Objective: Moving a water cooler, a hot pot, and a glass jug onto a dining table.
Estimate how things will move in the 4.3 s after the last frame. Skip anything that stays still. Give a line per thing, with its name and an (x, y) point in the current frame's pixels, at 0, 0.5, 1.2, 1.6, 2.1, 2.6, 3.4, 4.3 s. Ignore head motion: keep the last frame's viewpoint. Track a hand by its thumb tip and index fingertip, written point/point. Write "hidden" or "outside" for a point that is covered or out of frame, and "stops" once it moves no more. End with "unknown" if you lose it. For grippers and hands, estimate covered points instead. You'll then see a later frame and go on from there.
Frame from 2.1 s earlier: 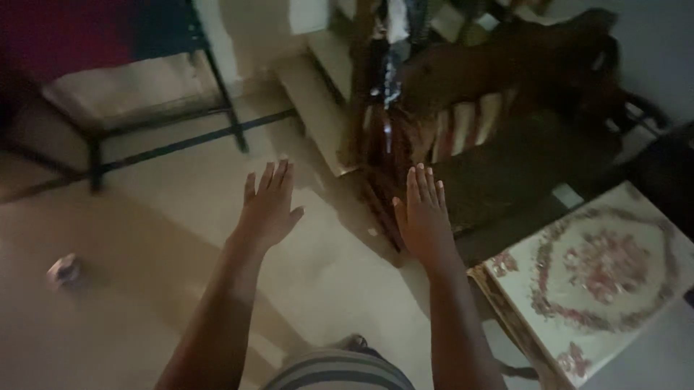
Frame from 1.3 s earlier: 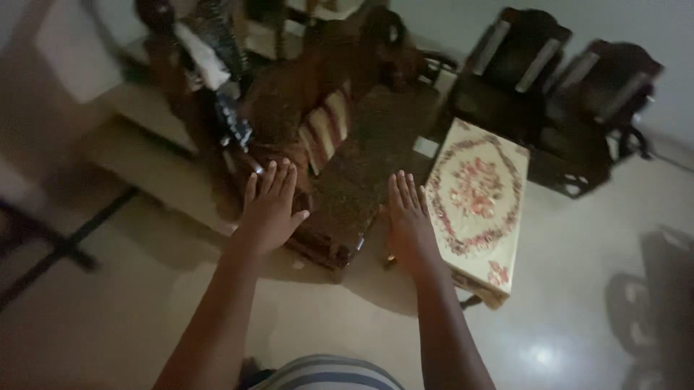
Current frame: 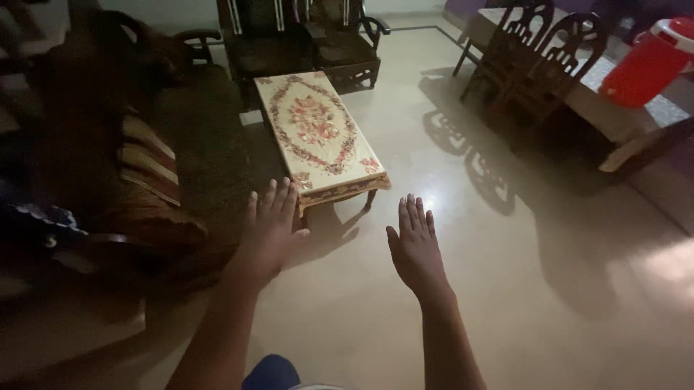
left hand: (308, 232)/(291, 185) (319, 242)/(321, 189) (316, 238)/(326, 188) (318, 239)/(328, 189) (317, 242)/(329, 192) stops
right hand: (390, 229)/(405, 200) (406, 277)/(437, 253) (401, 295)/(438, 280) (400, 294)/(438, 278) (397, 292)/(435, 278) (394, 293)/(430, 277) stops

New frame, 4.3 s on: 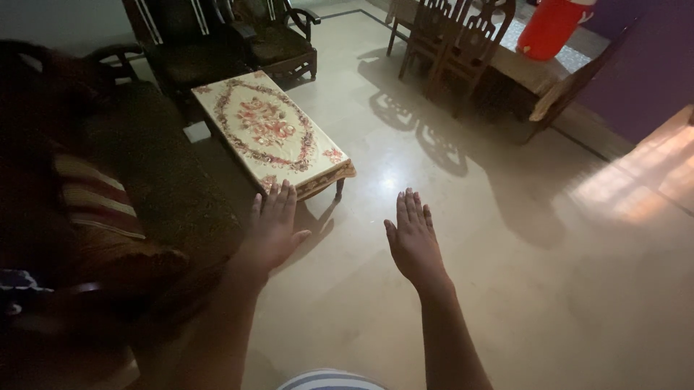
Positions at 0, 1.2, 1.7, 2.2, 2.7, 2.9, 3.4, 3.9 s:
left hand: (308, 232)/(290, 186) (308, 234)/(291, 187) (307, 234)/(290, 188) (309, 236)/(291, 186) (311, 231)/(294, 183) (312, 228)/(294, 181) (313, 204)/(294, 169) (305, 203)/(291, 169)

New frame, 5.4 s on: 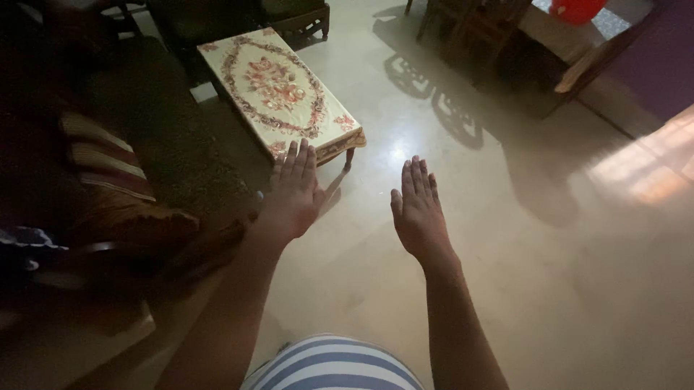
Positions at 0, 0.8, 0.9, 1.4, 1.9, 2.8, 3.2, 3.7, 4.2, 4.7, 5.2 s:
left hand: (320, 185)/(307, 146) (312, 188)/(298, 148) (312, 190)/(298, 150) (310, 197)/(296, 156) (313, 201)/(299, 160) stops
right hand: (395, 191)/(411, 163) (393, 193)/(409, 165) (393, 195)/(409, 164) (392, 200)/(408, 169) (396, 206)/(413, 176) stops

